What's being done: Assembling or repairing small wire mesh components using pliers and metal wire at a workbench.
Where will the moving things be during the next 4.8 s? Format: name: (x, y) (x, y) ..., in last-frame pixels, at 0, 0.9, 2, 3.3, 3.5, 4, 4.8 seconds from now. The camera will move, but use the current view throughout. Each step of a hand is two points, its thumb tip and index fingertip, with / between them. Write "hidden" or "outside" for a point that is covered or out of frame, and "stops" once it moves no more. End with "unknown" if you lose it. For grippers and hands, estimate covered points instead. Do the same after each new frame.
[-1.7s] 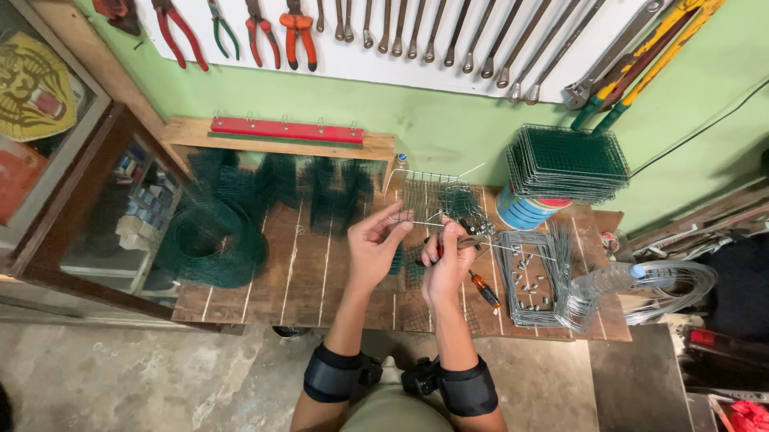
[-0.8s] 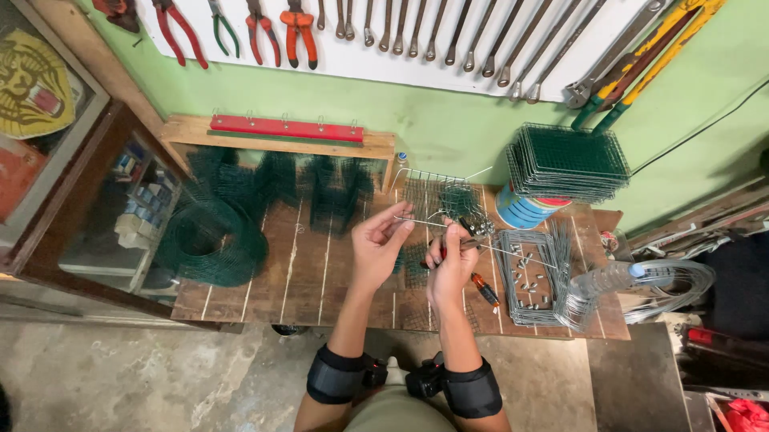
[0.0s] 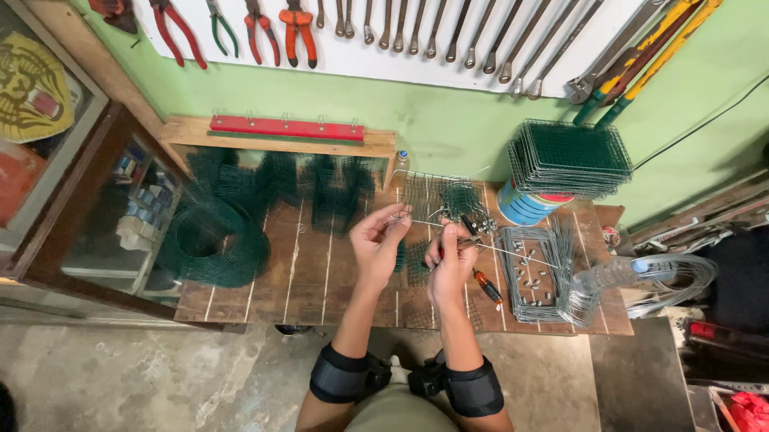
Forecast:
left hand: (406, 221)/(402, 205) (411, 222)/(407, 201) (419, 238)/(415, 199) (414, 233)/(413, 203) stops

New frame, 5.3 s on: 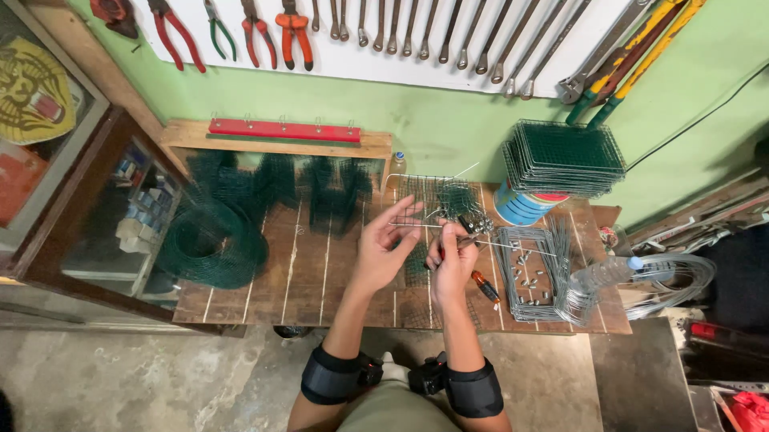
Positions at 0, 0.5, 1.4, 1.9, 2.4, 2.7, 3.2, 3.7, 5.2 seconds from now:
bent wire frame with mesh panel: (418, 204) (417, 202) (405, 204) (404, 203) (401, 203) (403, 202) (413, 200) (431, 210) (452, 206)
red-handled needle-nose pliers: (448, 247) (446, 237) (441, 240) (449, 242) (444, 244) (443, 242) (463, 235) (512, 219) (494, 240)
left hand: (417, 234)/(411, 196) (421, 234)/(407, 193) (414, 225)/(406, 201) (419, 231)/(404, 196) (415, 227)/(403, 199) (416, 230)/(405, 197) (418, 220)/(401, 187) (421, 200)/(416, 181) (436, 207)/(437, 184)
right hand: (450, 226)/(438, 223) (445, 226)/(432, 222) (440, 228)/(427, 223) (442, 230)/(435, 234) (433, 234)/(421, 232) (436, 233)/(427, 230) (448, 226)/(436, 227) (467, 216)/(463, 226) (472, 239)/(468, 245)

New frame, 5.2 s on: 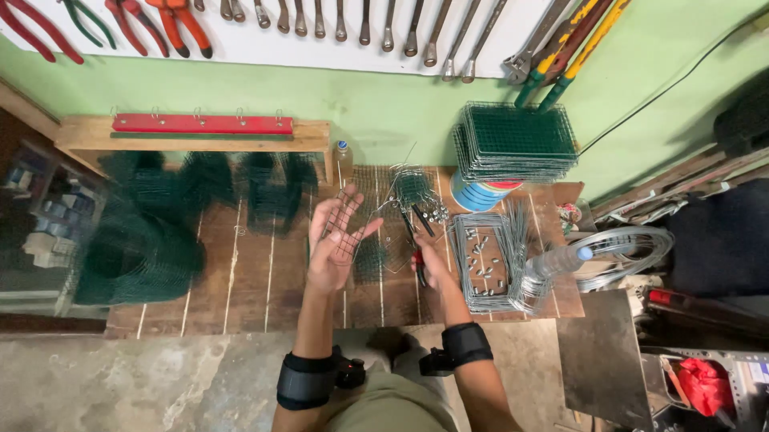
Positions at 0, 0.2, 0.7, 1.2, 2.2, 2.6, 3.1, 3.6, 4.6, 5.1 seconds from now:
bent wire frame with mesh panel: (358, 228) (381, 213) (421, 207) (442, 202) (446, 215) (442, 219) (449, 220) (453, 220) (418, 221) (385, 218)
small metal spring: hidden hidden hidden hidden hidden hidden (497, 189) (533, 186) (420, 193) (384, 189)
left hand: (336, 232)/(341, 201) (348, 219)/(364, 204) (413, 197)/(405, 173) (442, 197)/(434, 174) (447, 208)/(440, 189) (447, 210)/(439, 190) (451, 210)/(445, 191) (457, 209)/(451, 189) (422, 207)/(417, 193) (387, 203)/(383, 189)
right hand: (416, 236)/(413, 241) (417, 248)/(417, 252) (460, 243)/(463, 236) (458, 261)/(462, 256) (460, 252)/(465, 249) (465, 250)/(468, 250) (496, 195)/(488, 183) (539, 193)/(520, 182) (421, 251)/(420, 246) (413, 274)/(417, 255)

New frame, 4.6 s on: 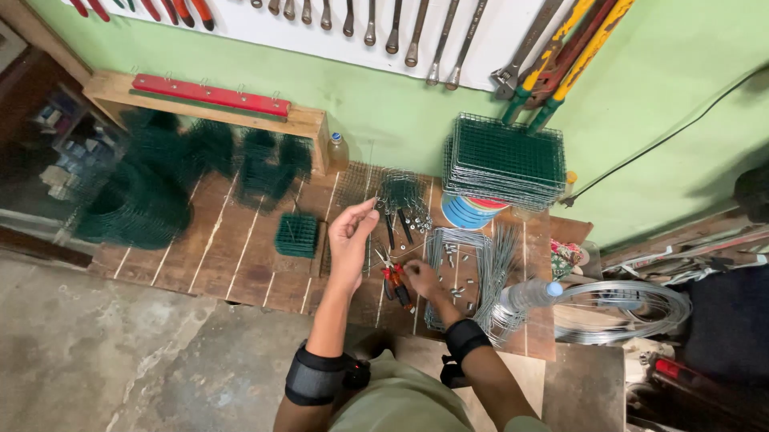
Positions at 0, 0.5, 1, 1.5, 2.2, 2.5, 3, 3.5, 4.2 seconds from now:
bent wire frame with mesh panel: (369, 228) (338, 218) (315, 218) (289, 218) (257, 215) (264, 212) (276, 218) (278, 225) (278, 227)
orange and black screwdriver: (399, 288) hidden hidden hidden (376, 272) (372, 258) (209, 242) (193, 239) (185, 243)
small metal spring: (376, 200) (343, 189) (319, 186) (295, 190) (262, 185) (270, 183) (285, 190) (292, 195) (292, 197)
left hand: (374, 215)/(375, 201) (342, 204)/(343, 190) (317, 202)/(320, 187) (292, 205)/(297, 191) (261, 201)/(265, 185) (267, 201)/(273, 184) (279, 209)/(285, 190) (283, 214)/(292, 196) (282, 214)/(291, 197)
right hand: (404, 267)/(406, 263) (391, 288)/(400, 271) (382, 283)/(405, 257) (389, 277)/(407, 264) (391, 282)/(407, 261) (404, 274)/(409, 260) (359, 263)/(351, 236) (355, 255)/(346, 229) (352, 254)/(344, 234)

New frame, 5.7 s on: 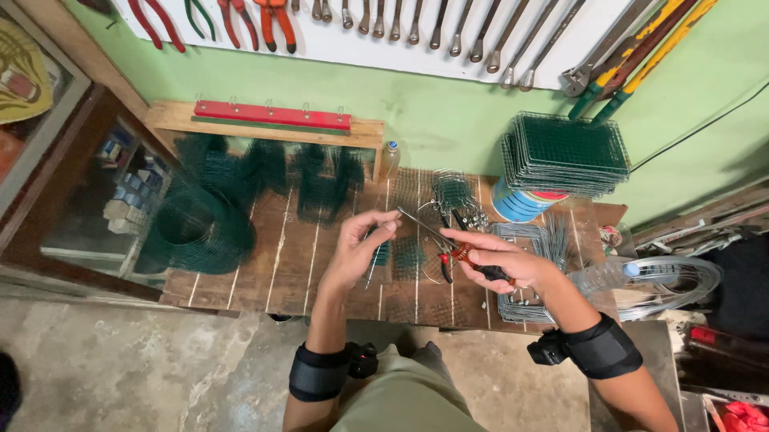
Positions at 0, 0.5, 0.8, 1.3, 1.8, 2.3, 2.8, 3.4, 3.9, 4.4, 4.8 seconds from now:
bent wire frame with mesh panel: (382, 242) (383, 246) (382, 241) (385, 245) (387, 245) (386, 243) (389, 246) (381, 227) (394, 221) (374, 216) (357, 209)
orange and black screwdriver: (464, 254) (465, 248) (462, 237) (467, 260) (463, 251) (472, 265) (471, 262) (478, 249) (460, 215) (456, 230) (476, 256)
small metal spring: (399, 212) (401, 218) (396, 212) (401, 215) (402, 213) (409, 219) (412, 223) (403, 204) hidden hidden hidden
left hand: (392, 225)/(400, 214) (394, 229)/(401, 222) (391, 224)/(396, 216) (396, 227)/(402, 217) (401, 225)/(405, 216) (405, 228)/(410, 219) (410, 229)/(414, 220) (400, 215)/(403, 201) (412, 236)/(418, 195) (394, 222)/(345, 180) (379, 216)/(327, 181)
right hand: (472, 253)/(442, 233) (470, 256)/(449, 229) (462, 249)/(449, 224) (467, 269)/(443, 235) (456, 258)/(441, 234) (468, 273)/(445, 238) (469, 271)/(451, 239) (456, 257)/(460, 246) (430, 220)/(448, 212) (446, 234)/(449, 228) (462, 267)/(480, 253)

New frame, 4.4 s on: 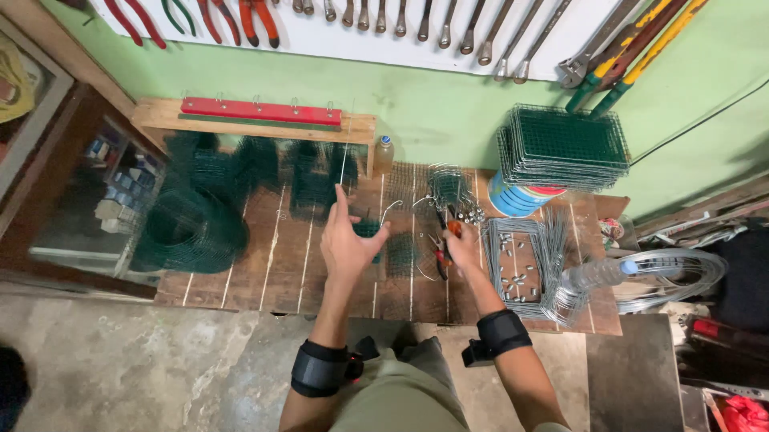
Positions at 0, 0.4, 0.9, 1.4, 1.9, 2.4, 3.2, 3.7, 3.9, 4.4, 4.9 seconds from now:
bent wire frame with mesh panel: (365, 218) (348, 212) (348, 207) (371, 206) (379, 208) (375, 213) (383, 213) (420, 205) (439, 206) (455, 206) (477, 214)
red-handled needle-nose pliers: (442, 256) (442, 256) (452, 257) (441, 220) (432, 221) (428, 229) (434, 221) (447, 245) (447, 263) (463, 265) (463, 265)
orange and black screwdriver: (454, 228) (475, 253) (483, 262) stops
left hand: (387, 225)/(335, 183) (371, 219)/(316, 184) (371, 217)/(321, 179) (392, 217)/(348, 175) (400, 220)/(359, 176) (392, 229)/(354, 170) (399, 227)/(362, 177) (431, 215)/(417, 192) (438, 209)/(440, 197) (461, 208)/(466, 193) (473, 225)/(477, 211)
right hand: (445, 231)/(447, 225) (462, 264)/(480, 249) (443, 262)/(458, 240) (438, 231)/(429, 211) (432, 235)/(424, 215) (435, 233)/(434, 213) (442, 231)/(439, 212) (443, 256)/(445, 241) (441, 271)/(447, 252) (464, 219)/(460, 207) (499, 218)/(491, 197)

